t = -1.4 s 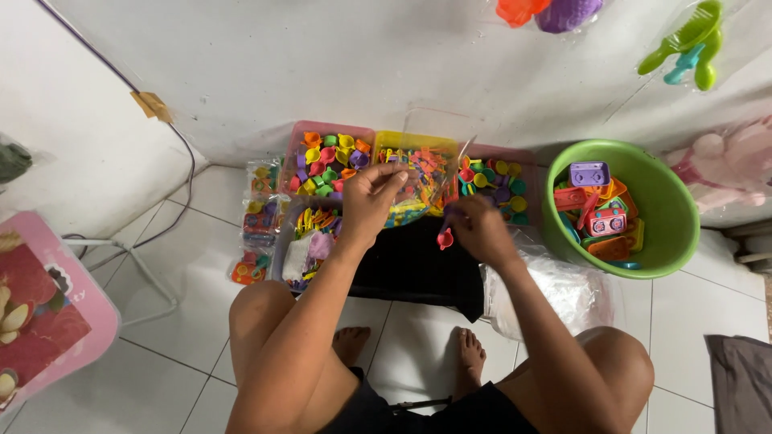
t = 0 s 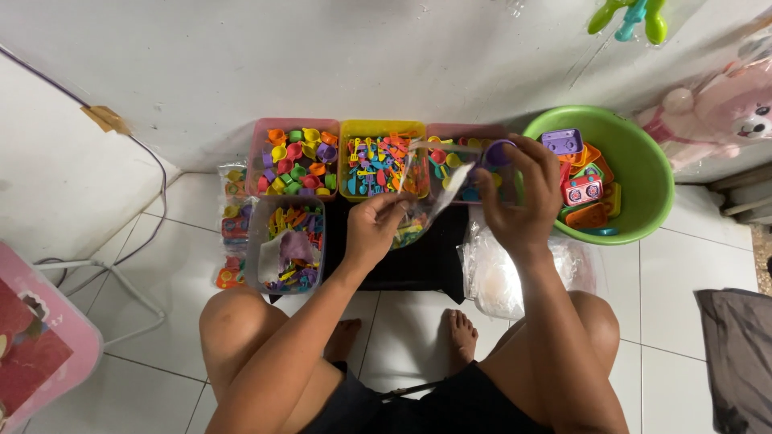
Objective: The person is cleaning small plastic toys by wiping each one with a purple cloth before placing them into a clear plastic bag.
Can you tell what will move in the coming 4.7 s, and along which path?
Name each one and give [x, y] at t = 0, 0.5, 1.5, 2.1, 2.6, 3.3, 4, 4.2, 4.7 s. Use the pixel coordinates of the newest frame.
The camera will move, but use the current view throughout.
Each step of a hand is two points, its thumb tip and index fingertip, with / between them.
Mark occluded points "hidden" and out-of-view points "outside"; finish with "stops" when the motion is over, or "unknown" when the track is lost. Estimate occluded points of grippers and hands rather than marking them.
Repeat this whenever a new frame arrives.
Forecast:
clear plastic bag with yellow toy stove: [432, 193] [430, 176] [428, 188] [418, 210] [415, 213] [428, 206] stops
purple toy pan: [498, 154] [439, 207] [473, 161] [455, 176] [449, 192] [476, 173] [454, 190] [450, 193] [459, 189]
left hand: [405, 204]/[411, 195] [418, 214]/[424, 208] [408, 195]/[404, 190] [411, 195]/[410, 191] [409, 197]/[409, 190] stops
right hand: [477, 166]/[500, 148] [418, 198]/[434, 199] [481, 172]/[472, 153] [443, 194]/[453, 166] [448, 189]/[452, 190] [484, 171]/[490, 163] [456, 184]/[458, 176] [455, 187]/[454, 180] [466, 179]/[466, 172]

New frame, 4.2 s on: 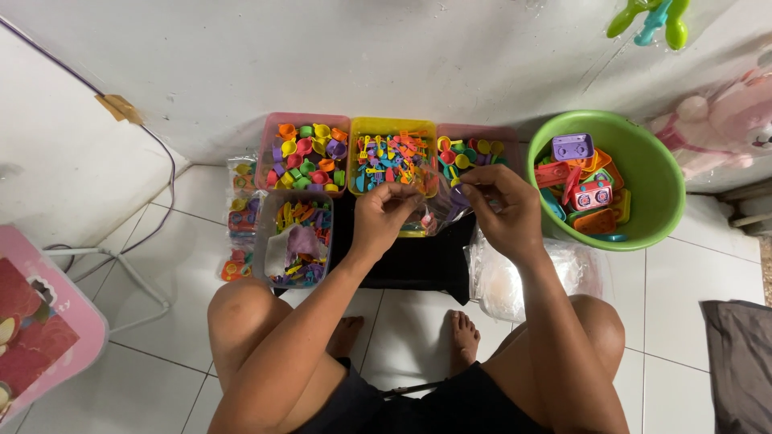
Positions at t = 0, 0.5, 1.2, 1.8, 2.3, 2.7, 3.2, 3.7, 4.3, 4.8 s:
clear plastic bag with yellow toy stove: [432, 205] [432, 205] [432, 206] [426, 205] [423, 202] [418, 193] [404, 166] [392, 178] [413, 150] [430, 160]
purple toy pan: [461, 193] [470, 188] [463, 185] [446, 198] [439, 199] [438, 196] [425, 167] [409, 175] [431, 162] [447, 173]
left hand: [418, 199]/[416, 192] [417, 199]/[418, 191] [419, 197]/[420, 190] [412, 193]/[414, 184] [416, 193]/[418, 185] [403, 179]/[404, 171] [409, 182]/[402, 165] [400, 175]/[397, 165] [419, 208]/[408, 159] [421, 222]/[424, 184]
right hand: [466, 187]/[465, 179] [477, 179]/[477, 172] [473, 176]/[471, 174] [449, 192]/[447, 188] [448, 193]/[454, 189] [424, 225]/[424, 212] [419, 218]/[419, 209] [412, 232]/[412, 217] [423, 216]/[424, 202] [442, 180]/[442, 168]

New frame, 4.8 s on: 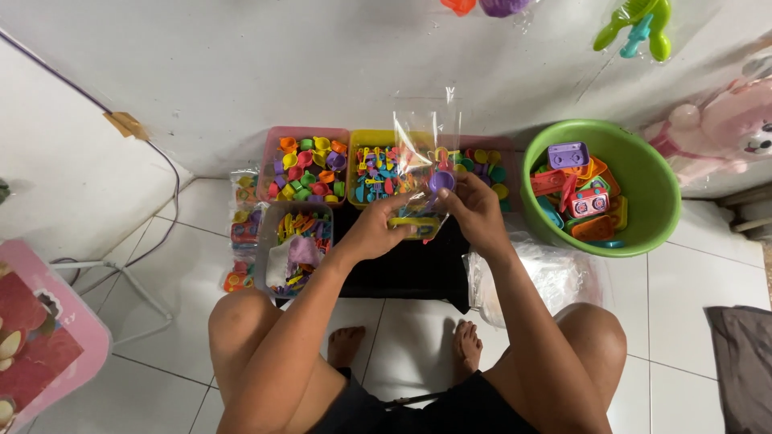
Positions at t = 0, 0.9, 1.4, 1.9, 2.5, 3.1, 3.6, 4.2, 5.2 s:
clear plastic bag with yellow toy stove: [425, 171] [436, 185] [423, 184] [386, 159] [389, 157] [396, 160] [401, 161] [392, 165] [397, 154]
purple toy pan: [442, 183] [447, 206] [421, 207] [404, 191] [402, 192] [405, 190] [406, 192] [412, 188] [408, 193]
left hand: [417, 232]/[420, 194] [420, 233]/[428, 208] [419, 223]/[423, 197] [395, 183]/[402, 184] [395, 178]/[398, 186] [396, 190]/[396, 188] [396, 191]/[397, 189] [401, 192]/[397, 189] [384, 182]/[392, 179]
right hand: [436, 190]/[436, 179] [453, 187]/[455, 189] [440, 204]/[442, 190] [433, 209]/[438, 196] [437, 199]/[437, 197] [441, 199]/[437, 194] [429, 211]/[434, 192] [428, 214]/[429, 196] [430, 221]/[432, 211]

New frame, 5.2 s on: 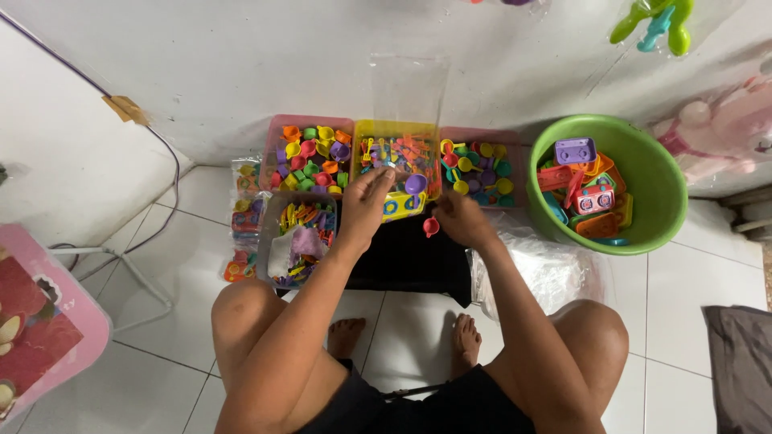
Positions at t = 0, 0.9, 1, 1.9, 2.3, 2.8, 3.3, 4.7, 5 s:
clear plastic bag with yellow toy stove: [405, 145] [431, 188] [445, 192] [470, 218] [466, 220] [464, 214] [471, 196] [450, 177] [448, 174]
purple toy pan: [415, 184] [425, 219] [431, 228] [451, 250] [451, 248] [452, 246] [462, 233] [460, 215] [466, 211]
red toy cup: [431, 225] [478, 188] [510, 174] [515, 176] [515, 174] [513, 175] [515, 154] [447, 198] [451, 196]
left hand: [392, 173]/[399, 170] [411, 202]/[414, 200] [417, 212]/[421, 210] [441, 231]/[445, 230] [442, 230]/[444, 229] [443, 227]/[443, 225] [448, 213]/[453, 213] [439, 199]/[441, 183] [441, 234]/[438, 188]
right hand: [435, 214]/[437, 204] [480, 187]/[476, 175] [511, 172]/[513, 159] [514, 171]/[507, 161] [515, 168]/[511, 161] [492, 187]/[502, 167] [514, 151]/[513, 140] [453, 194]/[457, 182] [458, 192]/[461, 187]

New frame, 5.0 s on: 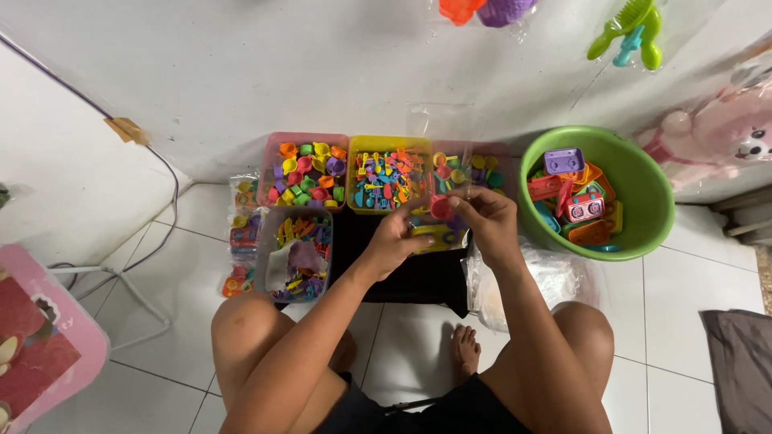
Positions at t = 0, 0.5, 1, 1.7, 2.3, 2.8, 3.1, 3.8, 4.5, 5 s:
clear plastic bag with yellow toy stove: [439, 187] [445, 185] [446, 192] [436, 185] [436, 178] [428, 191] [427, 208] [424, 206] [430, 219] [438, 230]
purple toy pan: [457, 222] [454, 225] [449, 228] [446, 222] [443, 220] [445, 215] [440, 215] [437, 213] [445, 220] [451, 228]
red toy cup: [442, 207] [431, 218] [425, 221] [420, 217] [418, 213] [420, 211] [416, 210] [414, 208] [420, 214] [426, 227]
left hand: [434, 244]/[430, 200] [433, 243]/[432, 214] [435, 220]/[434, 208] [419, 203]/[426, 197] [406, 197]/[414, 193] [404, 200]/[400, 183] [399, 196]/[396, 189] [403, 198]/[401, 186] [408, 205]/[404, 200] [440, 243]/[438, 211]
right hand: [449, 203]/[452, 199] [444, 209]/[444, 202] [440, 211]/[443, 204] [452, 207]/[454, 205] [453, 203]/[452, 200] [455, 202]/[462, 193] [458, 201]/[474, 183] [449, 204]/[456, 198] [454, 208]/[462, 202] [459, 205]/[469, 197]

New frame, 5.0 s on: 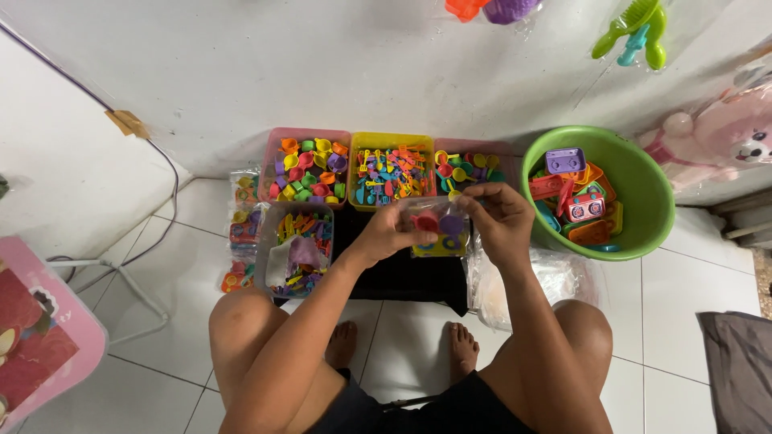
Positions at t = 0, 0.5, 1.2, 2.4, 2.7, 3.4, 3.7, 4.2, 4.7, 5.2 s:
clear plastic bag with yellow toy stove: [438, 227] [428, 205] [421, 207] [429, 192] [428, 190] [410, 177] [335, 138] [330, 142] [385, 171] [394, 166]
purple toy pan: [451, 224] [444, 195] [434, 196] [445, 182] [442, 180] [425, 164] [348, 123] [343, 134] [399, 169] [407, 164]
red toy cup: [426, 223] [418, 195] [408, 199] [419, 181] [416, 180] [398, 166] [320, 130] [324, 132] [387, 160] [395, 154]
left hand: [440, 239]/[437, 207] [425, 215]/[417, 200] [393, 179]/[397, 179] [421, 207]/[413, 199] [422, 205]/[412, 201] [402, 193]/[393, 188] [329, 159]/[322, 152] [318, 158]/[314, 146] [370, 170]/[373, 156] [377, 165]/[379, 149]
right hand: [459, 202]/[469, 193] [433, 227]/[452, 170] [430, 229]/[435, 196] [439, 216]/[443, 186] [440, 217]/[443, 187] [458, 189]/[442, 206] [477, 208]/[460, 216] [529, 275]/[539, 247] [582, 284]/[601, 259] [586, 282]/[603, 256]

